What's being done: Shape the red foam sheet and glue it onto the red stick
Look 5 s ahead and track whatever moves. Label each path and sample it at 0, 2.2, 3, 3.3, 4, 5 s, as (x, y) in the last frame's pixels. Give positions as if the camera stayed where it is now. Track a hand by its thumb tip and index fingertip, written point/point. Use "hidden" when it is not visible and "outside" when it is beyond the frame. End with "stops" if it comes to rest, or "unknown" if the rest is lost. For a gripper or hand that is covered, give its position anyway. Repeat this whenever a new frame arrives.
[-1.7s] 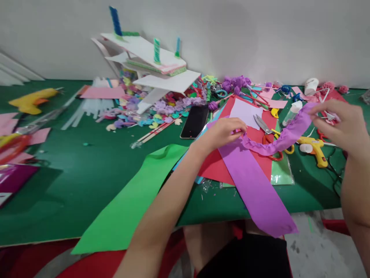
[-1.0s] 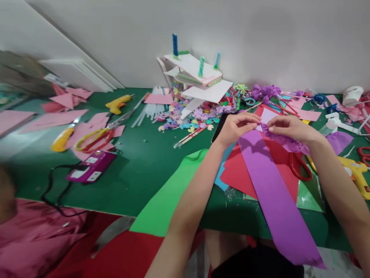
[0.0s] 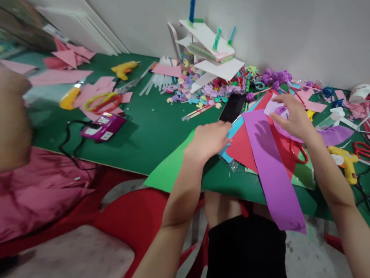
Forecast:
red foam sheet: (275, 143) (279, 124) (283, 124) (282, 125) (280, 127) (284, 122)
left hand: (229, 140)/(231, 132) (226, 95)/(220, 97) (231, 112)/(236, 118) (235, 114)/(236, 118) (238, 118)/(236, 120) (236, 115)/(236, 111)
right hand: (270, 116)/(268, 104) (298, 134)/(294, 127) (287, 146)/(288, 142) stops

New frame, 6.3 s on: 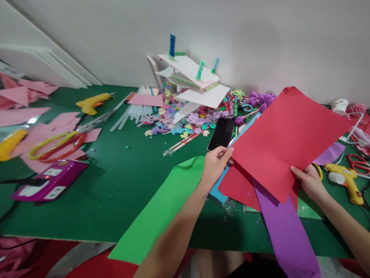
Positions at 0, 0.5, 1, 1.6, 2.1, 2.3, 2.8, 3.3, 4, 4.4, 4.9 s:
red foam sheet: (287, 141) (288, 142) (288, 142) (288, 141) (288, 141) (288, 142) (288, 141) (288, 141) (292, 136) (295, 133) (276, 192)
left hand: (234, 150)/(232, 157) (230, 149)/(231, 157) (230, 148)/(231, 158) (229, 147)/(230, 154) (228, 146)/(230, 154) (229, 146)/(232, 152) (231, 146)/(234, 156) (231, 147)/(234, 157) (233, 148)/(232, 153) (228, 145)/(222, 151) (233, 141)/(227, 151)
right hand: (291, 166)/(290, 161) (292, 166)/(291, 158) (292, 165)/(291, 157) (292, 165)/(291, 157) (292, 165)/(291, 157) (292, 165)/(291, 157) (292, 166)/(291, 157) (291, 165)/(290, 158) (290, 168)/(290, 163) (296, 180)/(297, 174) outside

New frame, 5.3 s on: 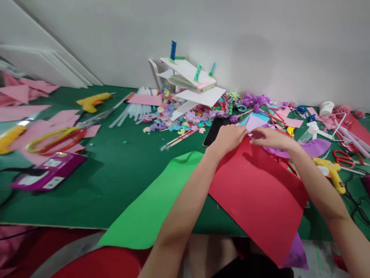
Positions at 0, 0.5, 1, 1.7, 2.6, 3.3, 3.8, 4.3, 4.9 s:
red foam sheet: (263, 193) (264, 189) (263, 189) (265, 192) (264, 189) stops
left hand: (247, 132)/(244, 135) (252, 129)/(248, 133) (252, 129)/(248, 136) (255, 138)/(253, 140) (253, 132)/(249, 141) (251, 132)/(249, 138) (251, 139)/(250, 139) (252, 133)/(249, 143) (250, 138)/(249, 146)
right hand: (251, 141)/(250, 136) (254, 138)/(258, 143) (254, 139)/(262, 143) (256, 144)/(257, 145) (256, 132)/(257, 138) (253, 130)/(254, 137) (253, 137)/(253, 140) stops

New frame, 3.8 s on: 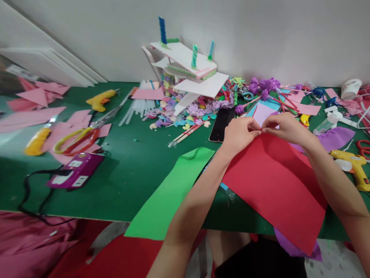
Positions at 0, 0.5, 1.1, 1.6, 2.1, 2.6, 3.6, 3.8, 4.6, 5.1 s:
red foam sheet: (276, 185) (276, 186) (275, 186) (275, 184) (276, 182) (277, 184) (279, 181) (280, 179) (280, 174) (279, 173)
left hand: (260, 133)/(259, 132) (261, 126)/(258, 136) (259, 131)/(258, 140) (259, 128)/(258, 134) (260, 134)/(258, 134) (262, 136)/(255, 144) (264, 136)/(249, 144) (262, 144)/(250, 148) (265, 143)/(258, 147) (267, 146)/(262, 145)
right hand: (263, 131)/(262, 134) (264, 133)/(264, 135) (263, 132)/(261, 135) (263, 126)/(266, 134) (266, 133)/(263, 134) (261, 133)/(268, 140) (261, 135)/(271, 141) (262, 140)/(264, 144) (266, 138)/(275, 143) (270, 145)/(268, 143)

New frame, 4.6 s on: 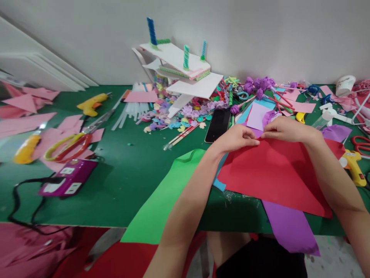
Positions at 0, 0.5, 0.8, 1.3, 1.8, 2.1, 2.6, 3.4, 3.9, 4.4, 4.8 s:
red foam sheet: (276, 173) (275, 171) (275, 173) (273, 171) (278, 165) (278, 165) (277, 169) (280, 165) (281, 165) (281, 165) (279, 171)
left hand: (261, 143)/(253, 147) (263, 145)/(257, 145) (261, 143)/(253, 141) (257, 142)/(252, 150) (260, 145)/(255, 145) (262, 146)/(255, 143) (262, 146)/(260, 152) (264, 150)/(258, 147) (265, 151)/(259, 148) (264, 151)/(258, 149) (266, 152)/(259, 152)
right hand: (261, 137)/(271, 142) (266, 144)/(264, 142) (265, 139)/(267, 140) (264, 140)/(262, 140) (275, 135)/(272, 133) (268, 134)/(269, 135) (266, 140)/(267, 142) (277, 135)/(278, 136) (278, 134)/(280, 134) (277, 133)/(281, 136) (263, 143)/(266, 147)

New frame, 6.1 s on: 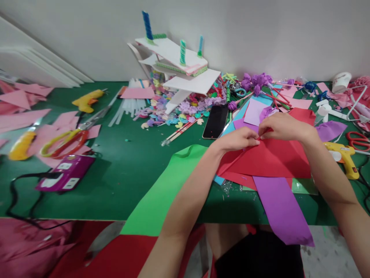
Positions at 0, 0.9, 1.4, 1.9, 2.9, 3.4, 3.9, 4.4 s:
red foam sheet: (272, 153) (272, 150) (272, 146) (268, 147) (261, 146) (263, 143) (260, 150) (261, 148)
left hand: (260, 144)/(254, 148) (261, 142)/(256, 142) (261, 140)/(254, 143) (259, 142)/(256, 145) (248, 139)/(248, 145) (249, 135)/(242, 144) (252, 141)/(244, 142) (255, 142)/(248, 140)
right hand: (263, 135)/(261, 138) (262, 133)/(265, 135) (262, 132)/(261, 135) (260, 134)/(266, 134) (300, 108)/(296, 108) (303, 85)/(295, 81) (257, 130)/(255, 133) (259, 128)/(261, 132)

